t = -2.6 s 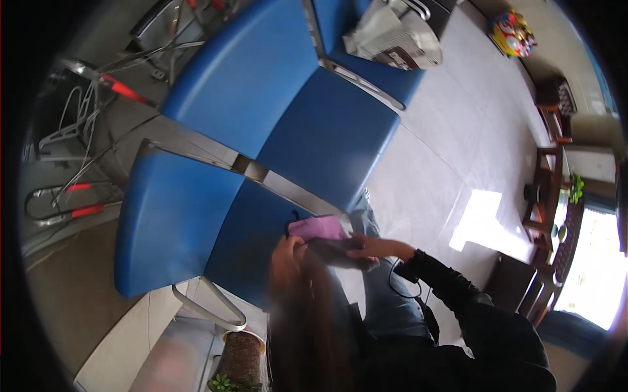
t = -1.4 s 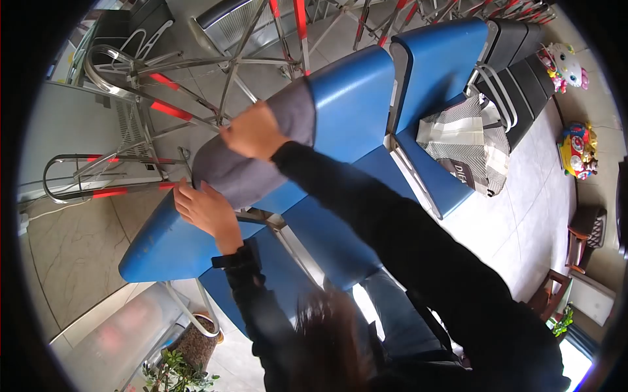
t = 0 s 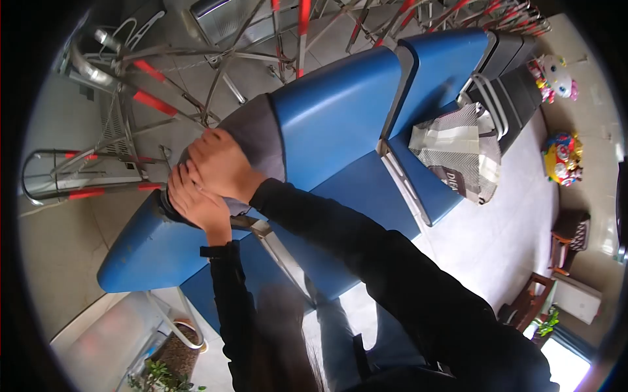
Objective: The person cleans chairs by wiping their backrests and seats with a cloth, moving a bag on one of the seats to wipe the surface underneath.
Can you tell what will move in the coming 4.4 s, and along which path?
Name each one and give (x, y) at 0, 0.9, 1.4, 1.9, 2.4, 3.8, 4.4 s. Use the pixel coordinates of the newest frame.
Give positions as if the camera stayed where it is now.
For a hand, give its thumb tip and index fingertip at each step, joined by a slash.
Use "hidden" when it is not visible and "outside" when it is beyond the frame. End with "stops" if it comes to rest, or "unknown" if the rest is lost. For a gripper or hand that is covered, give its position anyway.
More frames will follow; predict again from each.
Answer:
gray and purple cloth: (235, 155) (365, 97) (296, 135) (248, 173) (346, 97) (246, 187) (308, 139)
left hand: (200, 180)/(184, 162) (370, 78)/(362, 58) (310, 143)/(288, 122) (231, 150)/(207, 146) (359, 64)/(347, 54) (230, 193)/(213, 209) (288, 145)/(266, 158)
right hand: (193, 167)/(198, 156) (366, 59)/(365, 53) (293, 111)/(282, 89) (323, 41)/(325, 42) (359, 51)/(357, 52) (350, 49)/(354, 56) (350, 49)/(354, 56)

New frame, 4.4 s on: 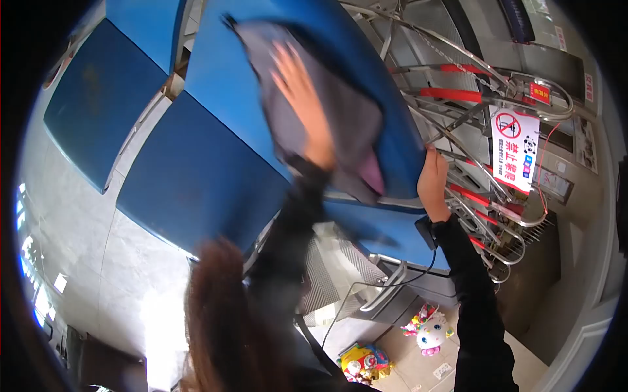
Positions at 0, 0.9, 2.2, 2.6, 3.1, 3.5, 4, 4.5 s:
gray and purple cloth: (314, 110) (270, 90) (370, 197) (349, 126) (312, 162) (255, 52) (274, 163) (231, 64)
left hand: (301, 86)/(283, 60) (274, 58)/(245, 39) (394, 183)/(371, 155) (390, 130)/(349, 93) (317, 159)/(318, 142) (290, 42)/(270, 21) (294, 114)/(269, 97) (222, 47)/(203, 35)

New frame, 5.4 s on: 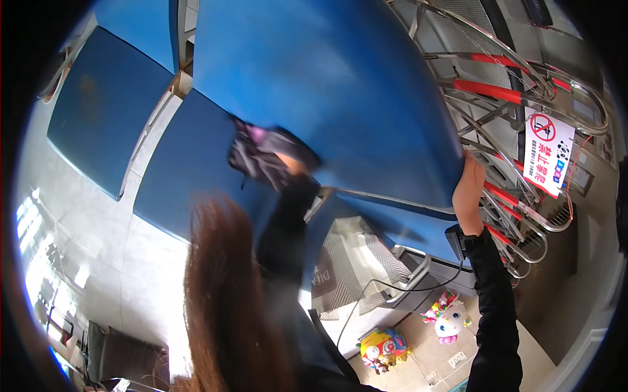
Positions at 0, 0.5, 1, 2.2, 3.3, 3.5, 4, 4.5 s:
gray and purple cloth: (269, 154) (265, 85) (347, 191) (203, 61) (271, 160) (288, 165) (281, 117) (282, 144)
left hand: (276, 108)/(257, 101) (270, 68)/(250, 59) (349, 148)/(333, 131) (246, 75)/(232, 65) (314, 127)/(302, 111) (319, 137)/(311, 117) (334, 127)/(319, 109) (312, 125)/(294, 114)

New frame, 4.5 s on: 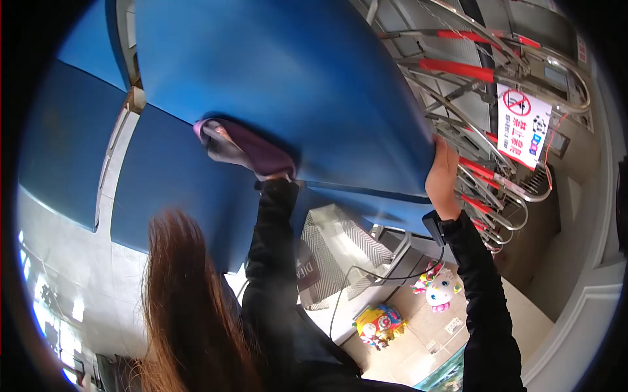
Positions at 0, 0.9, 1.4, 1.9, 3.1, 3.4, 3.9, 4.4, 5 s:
gray and purple cloth: (243, 147) (271, 177) (300, 164) (319, 126) (226, 226) (162, 158) (204, 226) (131, 142) (244, 206)
left hand: (272, 122)/(252, 113) (289, 151)/(263, 141) (321, 165)/(303, 148) (344, 114)/(280, 89) (233, 233)/(227, 214) (172, 164)/(162, 145) (207, 238)/(205, 220) (142, 153)/(133, 135) (237, 211)/(246, 199)
right hand: (435, 142)/(429, 136) (442, 138)/(431, 141) (440, 137)/(433, 143) (441, 140)/(432, 137) (439, 134)/(435, 123) (452, 151)/(441, 121) (190, 226)/(199, 209) (127, 138)/(123, 120) (231, 195)/(249, 184)

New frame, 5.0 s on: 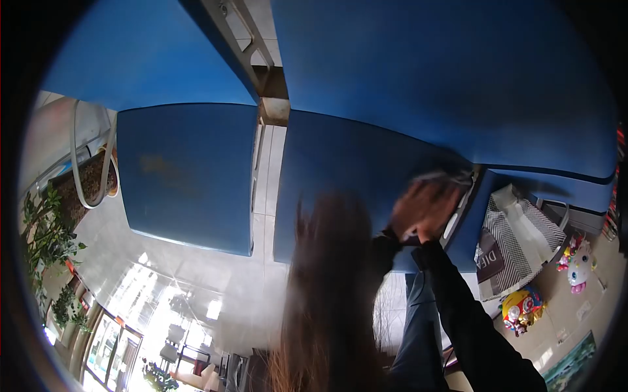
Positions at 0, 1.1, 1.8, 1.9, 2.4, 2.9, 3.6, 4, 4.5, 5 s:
gray and purple cloth: (437, 201) (439, 188) (416, 207) (425, 210) (441, 243) (454, 257) (391, 231) (389, 213) (388, 210) (437, 189)
left hand: (426, 207)/(435, 192) (440, 196)/(446, 183) (395, 207)/(400, 185) (403, 188)/(407, 166) (409, 237)/(410, 230) (343, 296)/(362, 287) (308, 233)/(306, 224) (338, 201)/(336, 182) (383, 205)/(378, 191) (395, 199)/(381, 195)
right hand: (422, 192)/(440, 176) (446, 182)/(459, 166) (432, 215)/(433, 198) (440, 191)/(441, 174) (458, 208)/(457, 206) (508, 282)/(510, 281) (453, 214)/(452, 210) (435, 189)/(450, 178) (403, 237)/(391, 234) (466, 220)/(468, 207)

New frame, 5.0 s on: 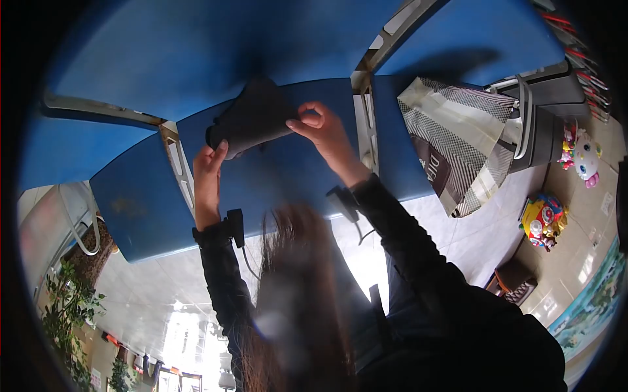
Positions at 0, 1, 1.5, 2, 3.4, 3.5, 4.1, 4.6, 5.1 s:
gray and purple cloth: (253, 118) (338, 148) (261, 141) (215, 189) (270, 216) (305, 193) (300, 126) (211, 173) (292, 168)
left hand: (224, 144)/(226, 147) (342, 161)/(326, 147) (259, 154)/(241, 141) (227, 195)/(208, 193) (288, 217)/(270, 223) (318, 200)/(297, 199) (292, 137)/(282, 119) (222, 184)/(200, 182) (299, 172)/(279, 173)
right hand: (290, 126)/(298, 115) (334, 144)/(331, 125) (243, 137)/(238, 118) (205, 193)/(193, 178) (266, 223)/(250, 216) (298, 197)/(284, 187) (290, 117)/(289, 98) (200, 182)/(187, 166) (404, 158)/(414, 125)

